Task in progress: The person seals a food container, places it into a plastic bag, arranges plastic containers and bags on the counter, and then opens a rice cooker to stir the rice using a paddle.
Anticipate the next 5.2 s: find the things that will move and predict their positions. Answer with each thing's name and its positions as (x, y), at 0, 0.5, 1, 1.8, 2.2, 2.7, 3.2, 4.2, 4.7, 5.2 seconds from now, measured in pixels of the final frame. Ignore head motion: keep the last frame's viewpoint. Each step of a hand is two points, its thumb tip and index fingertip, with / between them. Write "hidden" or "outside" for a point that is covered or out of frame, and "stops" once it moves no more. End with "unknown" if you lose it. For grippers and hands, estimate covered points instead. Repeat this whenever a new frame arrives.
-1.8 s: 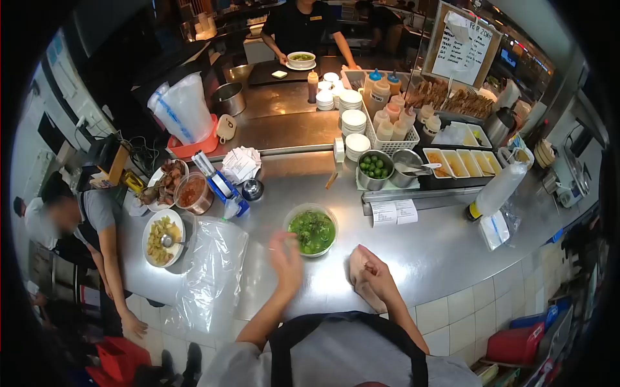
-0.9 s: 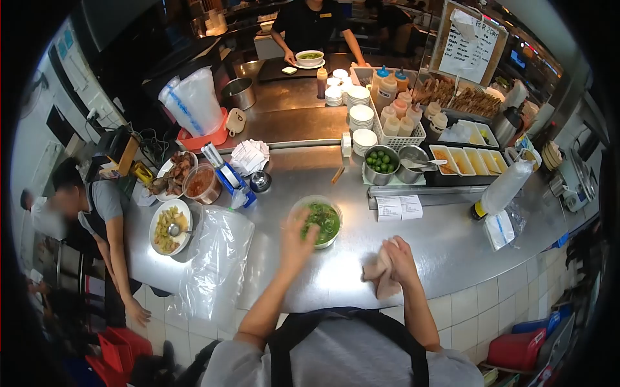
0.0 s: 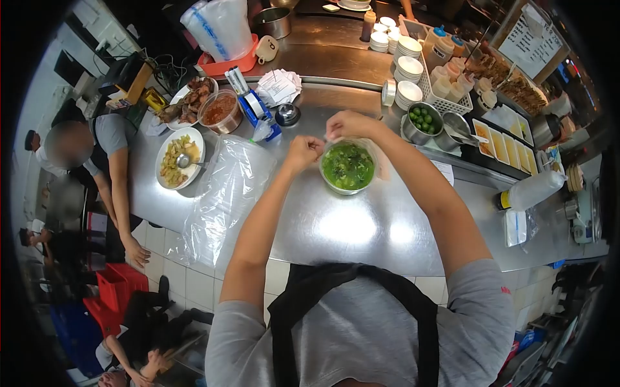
clear plastic tub of green soup: (348, 166) (350, 165) (358, 177) (358, 188) (343, 190) (348, 181) stops
beige wiping cloth: (375, 158) (362, 141) (374, 152) (361, 159) (343, 157) (387, 213) (377, 236) stops
left hand: (322, 148)/(323, 145) (325, 154)/(321, 156) (336, 153)/(326, 148) (335, 175)/(329, 166) (327, 165)/(326, 164) (342, 200)/(332, 189) (380, 254)/(382, 249) (359, 252)/(359, 247) (351, 274)/(349, 270) (354, 274)/(352, 269)
right hand: (333, 138)/(331, 134) (356, 135)/(357, 131) (368, 151)/(368, 146) (379, 165)/(381, 162) (353, 161)/(356, 156) (393, 208)/(384, 205) (399, 241)/(404, 234) (403, 245)/(407, 237) (404, 233)/(408, 225) (404, 232)/(408, 223)

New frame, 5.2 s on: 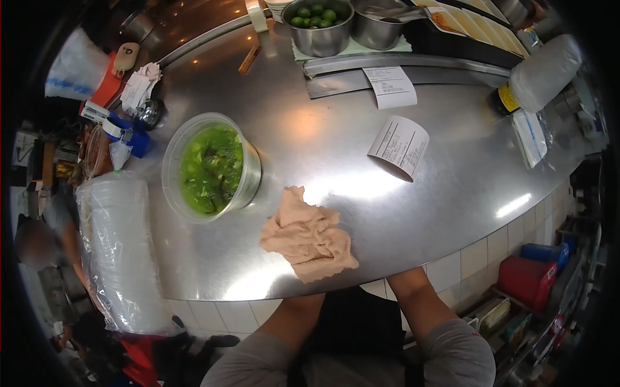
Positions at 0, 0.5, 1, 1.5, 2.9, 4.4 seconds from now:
printed paper order slip: (399, 147) (399, 147) (353, 95) stops
round clear plastic lid: hidden hidden hidden hidden (402, 307) (207, 158)
left hand: (328, 267)/(324, 261) (412, 172)/(376, 146) (337, 106)/(336, 80) (355, 265)/(356, 261) (388, 285)/(367, 262) (146, 170)/(152, 158)
right hand: (372, 193)/(373, 179) (373, 202)/(374, 187) (377, 203)/(377, 188) (380, 193)/(379, 176) (416, 317)/(416, 318) (217, 116)/(226, 113)

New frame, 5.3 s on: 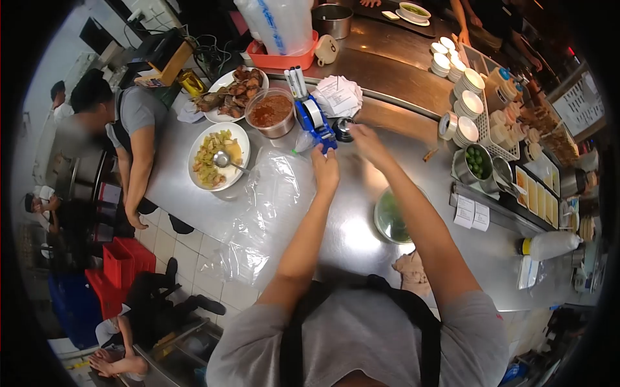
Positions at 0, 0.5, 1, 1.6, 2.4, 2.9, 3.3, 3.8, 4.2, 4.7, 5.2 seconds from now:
strip of clear tape: hidden (353, 187) (410, 211) (401, 206) (408, 199) stops
clear plastic bag with blue print: hidden hidden hidden hidden (271, 9) (267, 11) outside (422, 161) (424, 201) (418, 194) (390, 198)
left hand: (329, 146)/(323, 143) (323, 134)/(333, 141) (374, 147)/(372, 145) (374, 193)/(369, 178) outside outside outside (480, 91)/(474, 46) (410, 196)/(411, 190) (386, 208)/(386, 204) (352, 181)/(348, 171)
right hand: (349, 125)/(348, 131) (384, 234)/(386, 237) (431, 241)/(429, 249) (421, 229)/(423, 231) (399, 207)/(415, 187) (401, 205)/(414, 186) (405, 170)/(438, 141) (440, 127)/(425, 123) (466, 225)/(481, 200) (445, 215)/(445, 199) (425, 229)/(422, 214)

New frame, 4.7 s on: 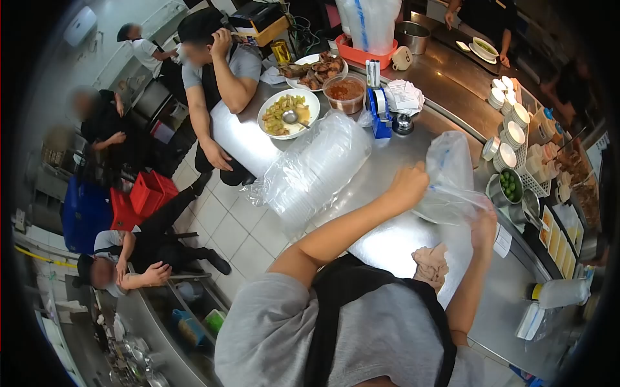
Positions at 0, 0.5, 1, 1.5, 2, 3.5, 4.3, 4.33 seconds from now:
round clear plastic lid: (441, 196) (441, 196) (441, 196) (441, 196) (441, 196) (438, 184) (447, 192) (447, 192)
strip of clear tape: (441, 194) (441, 194) (441, 194) (441, 194) (441, 194) (434, 179) hidden hidden
clear plastic bag with blue print: (450, 182) (426, 179) (435, 174) (475, 161) (429, 125) (429, 202) (443, 183) (443, 183)
left hand: (421, 184)/(422, 180) (398, 153)/(397, 144) (401, 155)/(395, 134) (435, 139)/(438, 116) (442, 174)/(417, 151) (414, 197)/(406, 189) (427, 152)/(432, 130) (427, 152)/(430, 134)
right hand: (470, 207)/(473, 195) (451, 212)/(451, 198) (468, 193)/(470, 186) (530, 187)/(530, 158) (454, 199)/(468, 200) (462, 201)/(456, 203) (484, 169)/(490, 160) (478, 174)/(484, 166)

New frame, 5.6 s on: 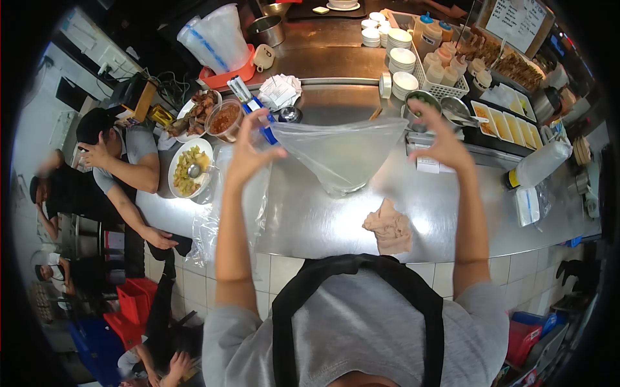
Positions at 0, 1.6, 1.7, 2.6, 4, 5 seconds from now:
clear plastic bag with blue print: (339, 153) (346, 148) (346, 158) (336, 165) (348, 162) (346, 159)
left hand: (288, 156)/(268, 110) (357, 142)/(354, 142) (359, 161)/(352, 140) (352, 171)/(346, 142) (342, 151)/(350, 153) (352, 168)/(354, 162)
right hand: (402, 160)/(398, 121) (340, 165)/(353, 135) (335, 154)/(336, 136) (332, 158)/(332, 146) (349, 159)/(346, 169) (354, 149)/(354, 149)

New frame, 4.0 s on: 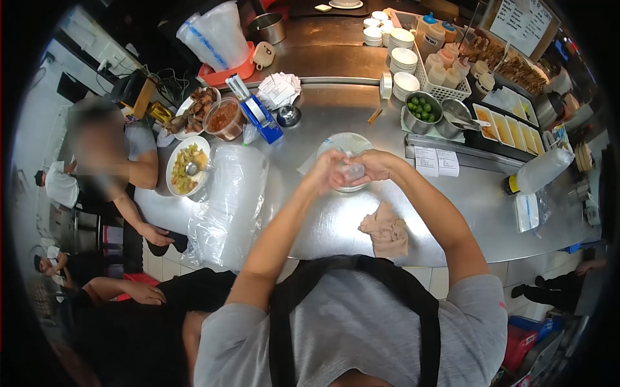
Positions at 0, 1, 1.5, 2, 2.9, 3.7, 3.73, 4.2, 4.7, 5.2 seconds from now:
left hand: (339, 152)/(347, 155) (349, 170)/(351, 164) (349, 165)/(343, 162) (344, 159)/(337, 160) (345, 160)/(337, 159) (343, 156)/(344, 158) (342, 156)/(344, 158) (136, 168)/(128, 179) (358, 163)/(353, 148) (344, 164)/(345, 159)
right hand: (345, 160)/(343, 170) (352, 151)/(352, 150) (346, 162)/(351, 140) (351, 157)/(353, 141) (354, 155)/(351, 143) (353, 165)/(352, 161) stops

